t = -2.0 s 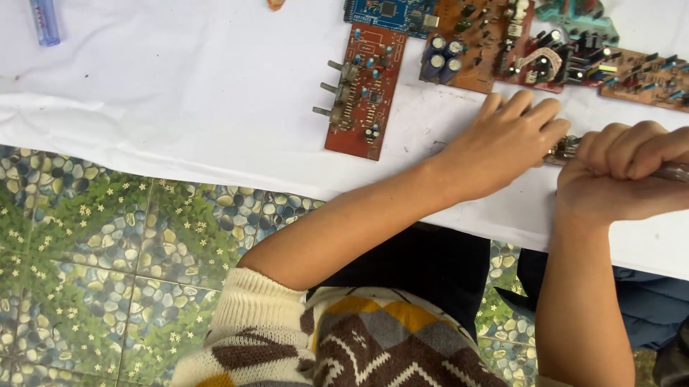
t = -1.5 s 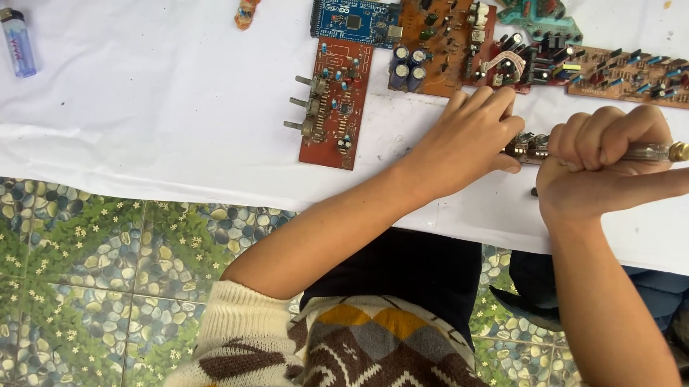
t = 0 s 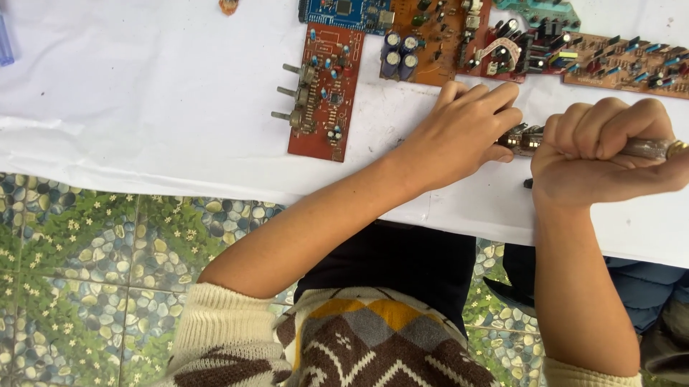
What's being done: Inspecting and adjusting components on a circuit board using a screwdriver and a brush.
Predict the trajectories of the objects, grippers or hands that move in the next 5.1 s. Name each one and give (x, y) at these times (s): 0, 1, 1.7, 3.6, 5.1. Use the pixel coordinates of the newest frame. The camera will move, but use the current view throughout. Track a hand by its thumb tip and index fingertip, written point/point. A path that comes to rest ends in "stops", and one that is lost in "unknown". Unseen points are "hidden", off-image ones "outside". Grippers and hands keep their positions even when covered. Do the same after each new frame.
clear-handled screwdriver with brass cap: (616, 146) (623, 156) (614, 156) (607, 170) (535, 168)
right hand: (684, 149)/(607, 152) outside/(614, 163) outside/(598, 164) (563, 151)/(567, 153) (525, 158)/(522, 145)

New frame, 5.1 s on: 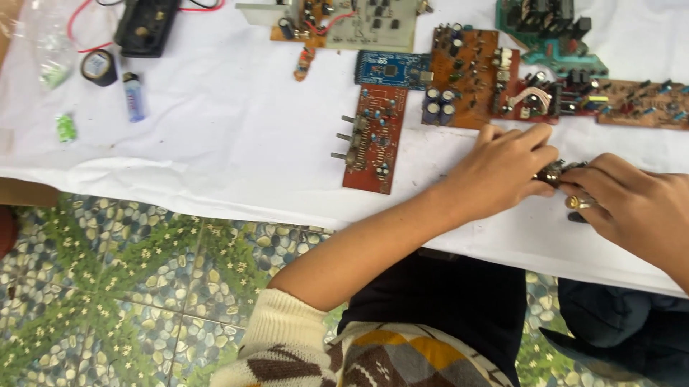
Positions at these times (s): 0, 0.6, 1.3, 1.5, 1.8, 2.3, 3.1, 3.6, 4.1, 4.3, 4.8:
clear-handled screwdriver with brass cap: (585, 202) (572, 205) (565, 208) (597, 212) (628, 206) (591, 197) outside outside (687, 120) outside outside
narrow brown circuit board with potentiometers: (553, 174) (554, 173) (553, 171) (557, 173) (560, 173) (555, 173) (564, 174) (567, 173) (563, 174) stops
right hand: (572, 193)/(568, 180) (567, 186)/(578, 180) (576, 183)/(583, 191) (591, 188)/(594, 182) (618, 194)/(619, 186) (573, 193)/(573, 182) (668, 139)/(686, 170) outside outside/(666, 124) outside/(673, 123) outside/(664, 144)

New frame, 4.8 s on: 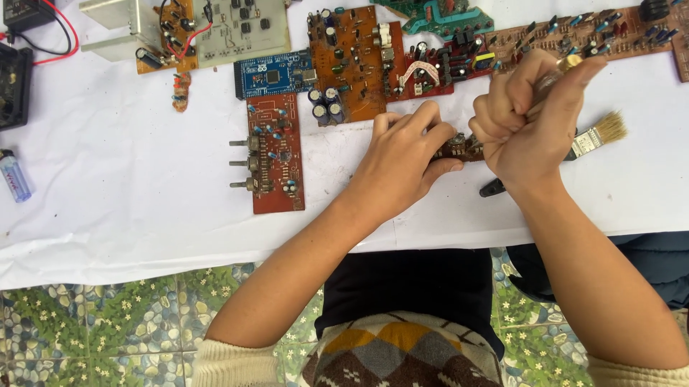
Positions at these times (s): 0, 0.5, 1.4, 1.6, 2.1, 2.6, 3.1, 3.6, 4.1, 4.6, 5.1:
clear-handled screwdriver with brass cap: (538, 97) (547, 103) (530, 95) (539, 96) (529, 88) (552, 111) (555, 125) (557, 119) (557, 117) (543, 115) (521, 98)
right hand: (589, 66)/(526, 110) (604, 81)/(534, 116) (585, 51)/(530, 96) (600, 54)/(536, 95) (587, 49)/(530, 96) (616, 90)/(546, 117) (625, 108)/(547, 126) (626, 94)/(548, 122) (628, 99)/(551, 120) (606, 91)/(537, 112) (571, 59)/(525, 98)

